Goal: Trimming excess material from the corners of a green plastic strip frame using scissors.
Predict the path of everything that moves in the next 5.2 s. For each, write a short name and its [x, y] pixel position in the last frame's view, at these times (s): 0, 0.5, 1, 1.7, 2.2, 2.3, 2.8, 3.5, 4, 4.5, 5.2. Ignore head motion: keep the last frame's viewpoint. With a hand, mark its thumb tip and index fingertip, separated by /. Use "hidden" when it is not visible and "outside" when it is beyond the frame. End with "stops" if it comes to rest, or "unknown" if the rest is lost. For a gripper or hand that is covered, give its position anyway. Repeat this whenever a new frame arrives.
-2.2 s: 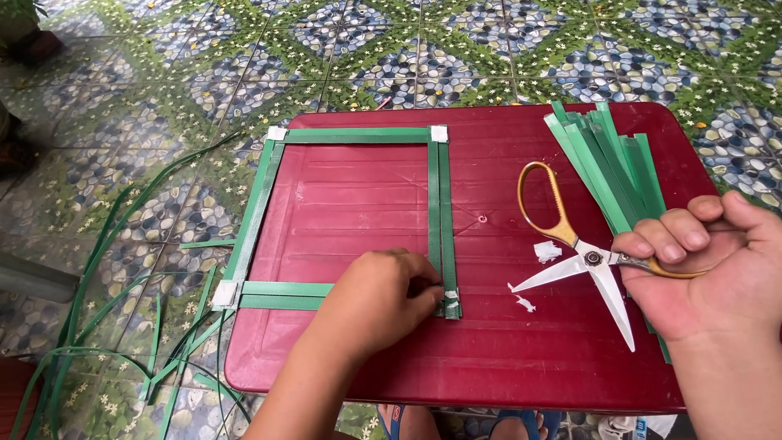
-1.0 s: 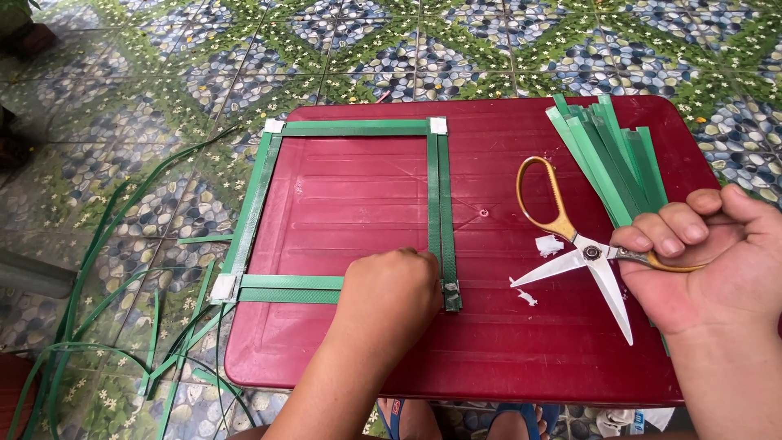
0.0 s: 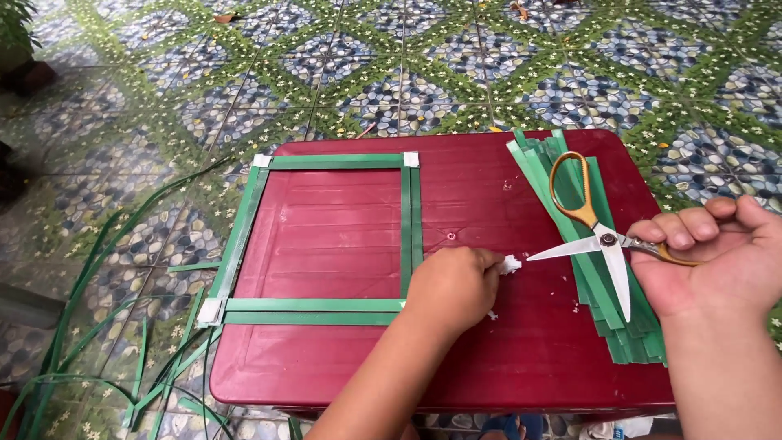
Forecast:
gold-handled scissors: [607, 240] [527, 273] [454, 289] [419, 293] [406, 302] [429, 308] [447, 319] [464, 321] [446, 313] [458, 314] [466, 304]
square green plastic strip frame: [321, 238] [324, 237] [306, 241] [304, 243] [310, 242] [311, 243] [318, 243] stops
left hand: [489, 270]/[503, 268] [390, 312]/[396, 287] [433, 289]/[437, 289] [406, 335]/[402, 263] [416, 331]/[413, 283] [418, 331]/[415, 286] [425, 333]/[425, 286] [427, 332]/[427, 283] stops
right hand: [739, 201]/[722, 211] [629, 215]/[621, 234] [565, 240]/[531, 262] [499, 293]/[504, 322] [467, 332]/[495, 352] [471, 339]/[500, 362] [477, 359]/[459, 359] [512, 335]/[505, 370] [498, 327]/[522, 357] [512, 326]/[532, 351] [554, 287]/[553, 320]

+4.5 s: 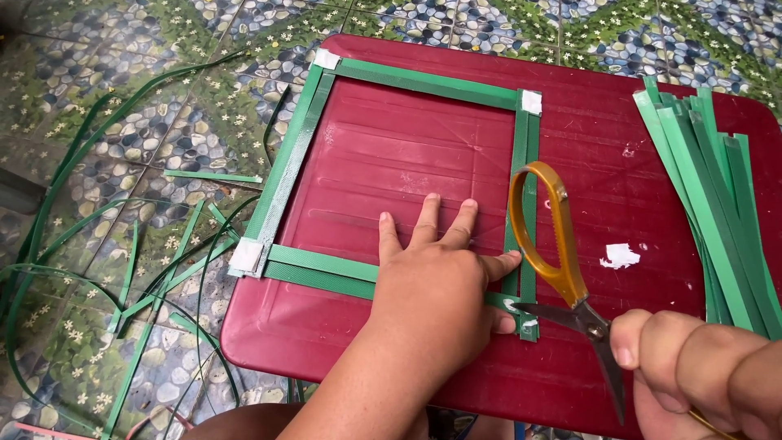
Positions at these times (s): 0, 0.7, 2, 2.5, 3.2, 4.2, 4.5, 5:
gold-handled scissors: [591, 323] [611, 312] [762, 232] [726, 392] [699, 207] [647, 184] stops
square green plastic strip frame: [403, 185] [406, 186] [462, 173] [462, 173] [411, 183] [416, 233] [416, 233] [422, 226]
left hand: [519, 326]/[520, 257] [520, 325]/[520, 256] [535, 226]/[503, 154] unknown
right hand: [675, 357]/[738, 414] outside/[780, 375] outside [642, 383]/[710, 277] [691, 241]/[699, 194] [609, 276]/[589, 250] [589, 281]/[568, 253] [602, 275]/[580, 250]

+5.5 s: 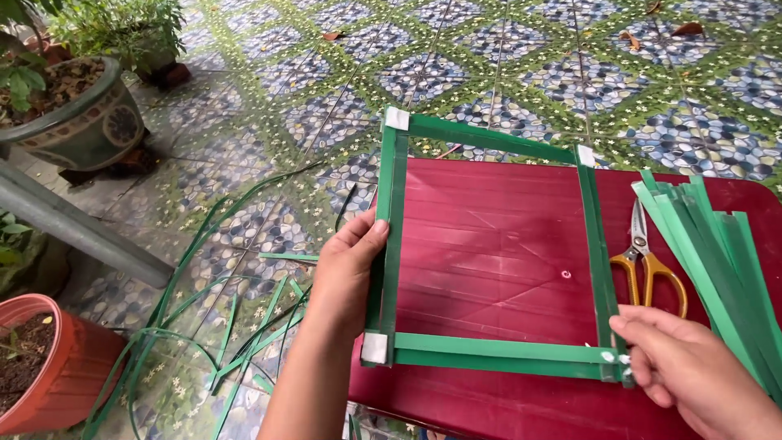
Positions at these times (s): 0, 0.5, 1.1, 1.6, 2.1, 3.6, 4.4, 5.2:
square green plastic strip frame: [492, 247] [568, 198] [555, 246] [551, 240] [565, 205] [702, 261] [778, 350] outside
left hand: [385, 225]/[393, 211] [421, 253]/[436, 249] [411, 227]/[444, 229] [411, 227]/[421, 244] [428, 249]/[457, 232] [569, 332]/[567, 281] [625, 416]/[684, 415] [618, 402]/[647, 415]
right hand: [618, 322]/[616, 309] [695, 292]/[696, 286] [707, 282]/[670, 261] [700, 285]/[669, 273] [692, 294]/[673, 263] [699, 286]/[686, 261] [701, 284]/[689, 268] [700, 283]/[689, 269]

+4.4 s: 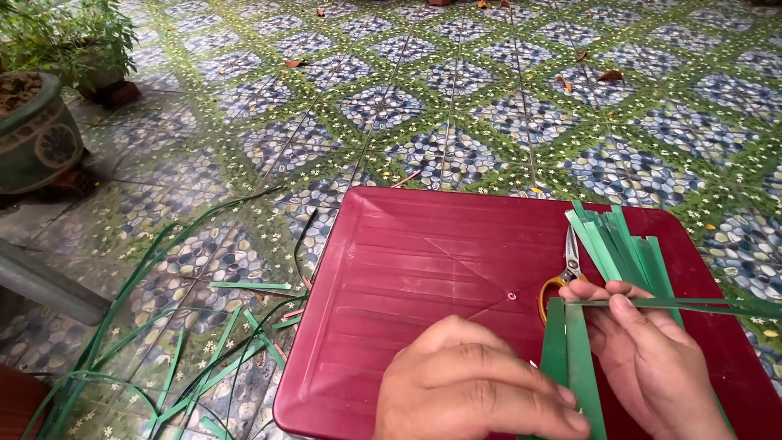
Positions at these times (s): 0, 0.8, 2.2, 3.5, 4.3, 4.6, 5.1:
square green plastic strip frame: [672, 361] [678, 356] [544, 276] [543, 336] [525, 339] stops
left hand: [525, 433]/[581, 427] [521, 422]/[554, 430] [401, 280]/[396, 256] [395, 397]/[441, 377] [368, 348]/[406, 397] [357, 357]/[401, 392] [380, 388]/[428, 404]
right hand: [617, 304]/[607, 290] [616, 303]/[607, 291] [589, 307]/[591, 309] [630, 297]/[633, 294] [610, 302]/[613, 296] stops

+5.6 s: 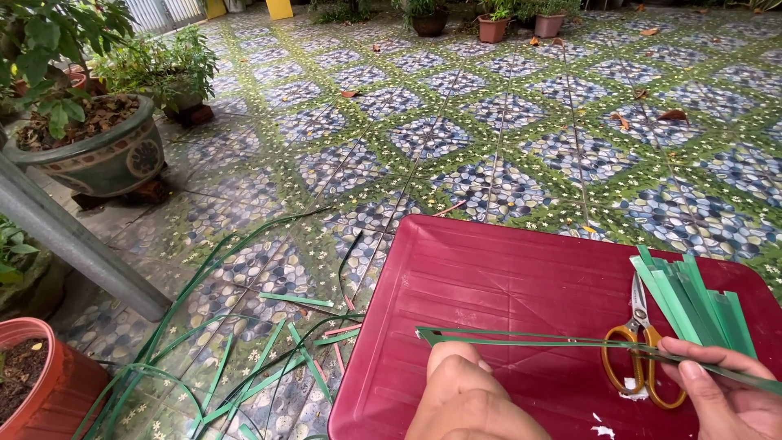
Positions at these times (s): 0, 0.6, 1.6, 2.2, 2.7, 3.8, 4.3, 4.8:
square green plastic strip frame: [605, 385] [603, 384] [561, 350] [524, 343] [508, 332] [503, 326] stops
left hand: [466, 383]/outside [476, 378]/outside [407, 321]/[419, 301] [395, 282]/[426, 299] [434, 368]/[422, 346] [422, 335]/[399, 304] [408, 318]/[396, 301] [404, 309]/[398, 301]
right hand: [684, 362]/[684, 351] [682, 364]/[684, 355] [684, 366]/[671, 356] [617, 403]/[589, 384] [549, 436]/[541, 393] [654, 400]/[631, 394] [640, 399]/[623, 391] [639, 402]/[623, 385]

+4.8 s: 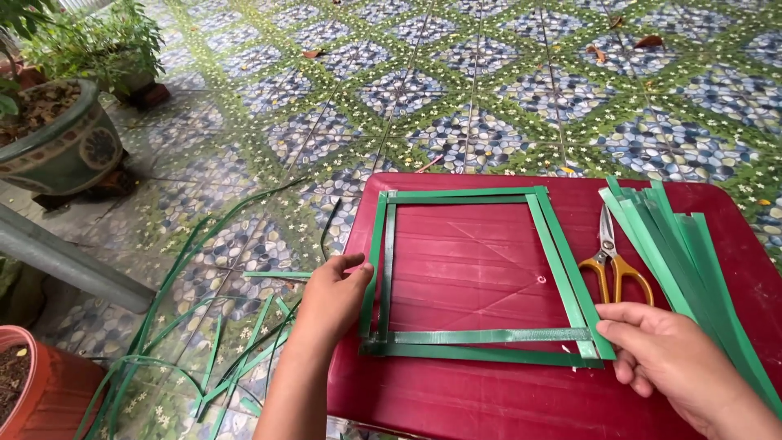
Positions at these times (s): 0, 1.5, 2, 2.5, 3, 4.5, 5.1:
left hand: [367, 266]/[364, 259] [374, 290]/[364, 271] [377, 283]/[363, 274] [378, 281]/[377, 283] [373, 273]/[379, 281] [358, 245]/[376, 239] [361, 258]/[377, 253]
right hand: [603, 326]/[589, 313] [630, 318]/[625, 310] [596, 328]/[585, 315] [595, 318]/[584, 300] [591, 321]/[580, 303] [591, 314]/[589, 299] [584, 317]/[583, 294]

